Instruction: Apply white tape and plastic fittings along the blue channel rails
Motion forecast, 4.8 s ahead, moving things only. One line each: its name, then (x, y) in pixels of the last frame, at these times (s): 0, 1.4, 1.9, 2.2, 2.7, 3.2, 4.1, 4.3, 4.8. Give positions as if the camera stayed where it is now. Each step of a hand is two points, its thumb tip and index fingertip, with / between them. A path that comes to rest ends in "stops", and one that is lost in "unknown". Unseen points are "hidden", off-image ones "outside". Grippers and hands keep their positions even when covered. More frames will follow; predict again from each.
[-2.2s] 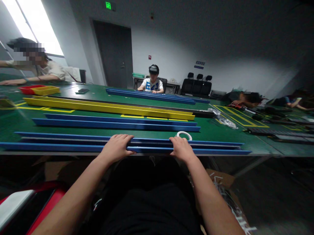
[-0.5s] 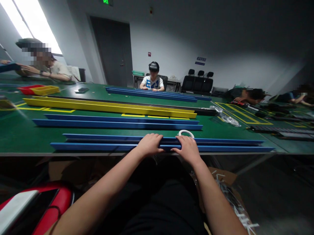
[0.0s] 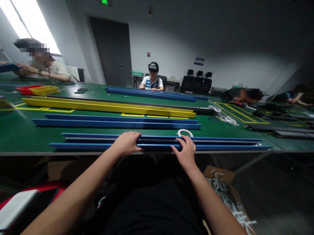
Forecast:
long blue channel rail: (173, 144) (169, 145) (182, 141) (193, 139) (206, 131) (202, 99) (168, 111) (171, 109) (149, 110)
left hand: (142, 148)/(142, 136) (140, 150)/(142, 137) (153, 151)/(151, 138) (160, 154)/(158, 141) (164, 157)/(164, 143) (172, 159)/(166, 143) (175, 162)/(169, 139) (175, 162)/(175, 137) (159, 158)/(166, 155)
right hand: (174, 146)/(177, 140) (183, 142)/(184, 144) (199, 132)/(200, 134) (215, 128)/(219, 128) (230, 113)/(249, 106) (205, 90)/(253, 59) (151, 56)/(186, 5) (150, 60)/(181, 17) (153, 126)/(156, 101)

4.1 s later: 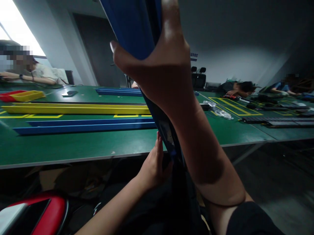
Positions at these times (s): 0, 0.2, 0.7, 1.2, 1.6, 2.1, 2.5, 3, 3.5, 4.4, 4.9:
long blue channel rail: (155, 110) (158, 108) (137, 110) (138, 136) (141, 140) (146, 143) (151, 144) (151, 144) (151, 144) (165, 139) (171, 140)
white tape roll: (177, 131) (177, 131) (177, 131) (177, 131) (177, 131) (177, 131) (177, 131) (179, 132) (166, 128) (163, 132) (165, 131)
left hand: (169, 162)/(161, 139) (169, 162)/(167, 137) (150, 161)/(158, 156) (123, 136)/(124, 124) (130, 147)/(129, 133) (135, 151)/(134, 136) (136, 152)/(134, 137) (136, 152)/(134, 137) (136, 151)/(135, 138) (140, 144)/(139, 132) (139, 144)/(134, 135)
right hand: (123, 47)/outside (124, 53)/outside (143, 127)/(144, 99) (154, 151)/(149, 129) (161, 149)/(156, 134) (161, 149)/(158, 136) (161, 142)/(161, 137) (185, 134)/(186, 133) (173, 128)/(172, 125) (171, 130)/(172, 130) (173, 130)/(175, 130)

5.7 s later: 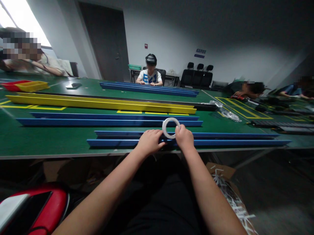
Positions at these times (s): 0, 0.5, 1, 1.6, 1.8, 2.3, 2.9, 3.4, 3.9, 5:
long blue channel rail: (201, 140) (204, 141) (226, 138) (239, 139) (234, 139) (232, 139) stops
white tape roll: (171, 128) (156, 133) (183, 129) (176, 129) (168, 131) (164, 135) (162, 137) (162, 138) (166, 132) (164, 130)
left hand: (166, 144)/(164, 135) (114, 142)/(113, 131) (148, 143)/(144, 132) (157, 142)/(155, 131) (151, 143)/(149, 130) (147, 140)/(147, 130) (149, 143)/(152, 133) (147, 141)/(147, 140) (143, 135)/(143, 135) (140, 132)/(138, 134)
right hand: (177, 127)/(179, 130) (162, 131)/(164, 133) (189, 128)/(188, 131) (183, 127)/(182, 130) (174, 129)/(175, 132) (172, 133)/(173, 136) (169, 135)/(170, 135) (169, 135)/(169, 135) (173, 134)/(172, 129) (170, 134)/(170, 132)

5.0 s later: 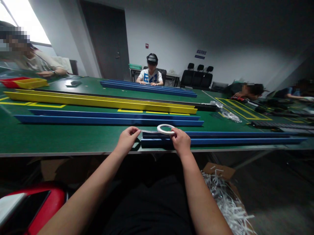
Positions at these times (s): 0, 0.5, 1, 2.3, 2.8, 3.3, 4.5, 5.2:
white tape roll: (166, 129) (169, 131) (173, 132) (183, 132) stops
left hand: (141, 131)/(139, 133) (142, 132)/(141, 133) (144, 135)/(142, 136) (143, 136)/(141, 138) (143, 136)/(140, 139) (141, 137)/(140, 138) (158, 137)/(159, 136) (156, 136)/(156, 136)
right hand: (172, 133)/(171, 131) (175, 133)/(169, 130) (170, 133)/(177, 139) (165, 136)/(167, 134) (166, 135)/(167, 134) (165, 135)/(167, 133) (165, 133)/(167, 133) (165, 136)/(166, 134)

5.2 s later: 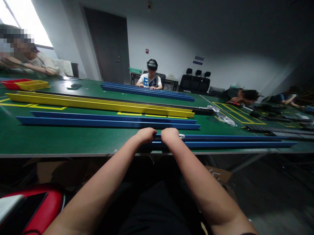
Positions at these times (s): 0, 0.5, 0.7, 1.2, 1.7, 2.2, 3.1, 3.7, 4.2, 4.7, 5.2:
long blue channel rail: (227, 142) (215, 142) (216, 142) (215, 142) (216, 142) (216, 142) (215, 142) (205, 144) stops
white tape roll: (181, 136) (165, 137) (168, 137) (168, 138) (181, 137) (180, 137) (180, 139) (165, 140) (162, 137) (163, 138) (179, 138)
left hand: (154, 138)/(155, 138) (140, 138)/(140, 137) (139, 138)/(141, 136) (138, 138)/(142, 134) (139, 138)/(142, 135) (140, 138)/(141, 137) (156, 138)/(156, 137) (138, 139)/(138, 138) stops
right hand: (162, 139)/(164, 137) (156, 135)/(157, 136) (160, 137)/(165, 135) (160, 139)/(165, 135) (165, 140)/(165, 137) (163, 140)/(164, 138) (162, 137)/(164, 137) (144, 138)/(146, 138) (155, 139)/(161, 136) (156, 139)/(164, 136) (160, 141)/(162, 137)

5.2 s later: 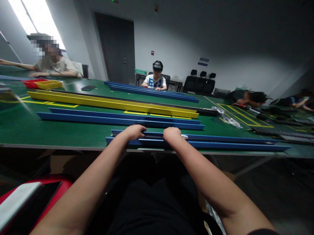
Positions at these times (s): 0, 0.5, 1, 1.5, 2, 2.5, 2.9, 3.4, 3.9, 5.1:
long blue channel rail: (209, 143) (209, 143) (209, 143) (208, 142) (205, 142) (195, 141) (195, 141) (195, 141) (195, 141) (174, 141)
white tape roll: (184, 136) (183, 137) (183, 137) (175, 136) (179, 137) (187, 135) (187, 136) (186, 136) (186, 137) (162, 135)
left hand: (144, 136)/(145, 133) (149, 137)/(149, 135) (158, 136)/(157, 135) (158, 136)/(156, 136) (158, 136)/(155, 136) (146, 135)/(145, 134) (147, 136)/(145, 134) (152, 136)/(149, 135) (165, 137)/(161, 136) (145, 136)/(142, 135)
right hand: (165, 138)/(167, 135) (165, 137)/(167, 135) (166, 137)/(166, 135) (165, 134)/(170, 134) (170, 134)/(175, 133) (169, 137)/(171, 136) (170, 137)/(171, 136) (169, 136)/(170, 135) (168, 135)/(170, 134) (159, 134)/(163, 133)

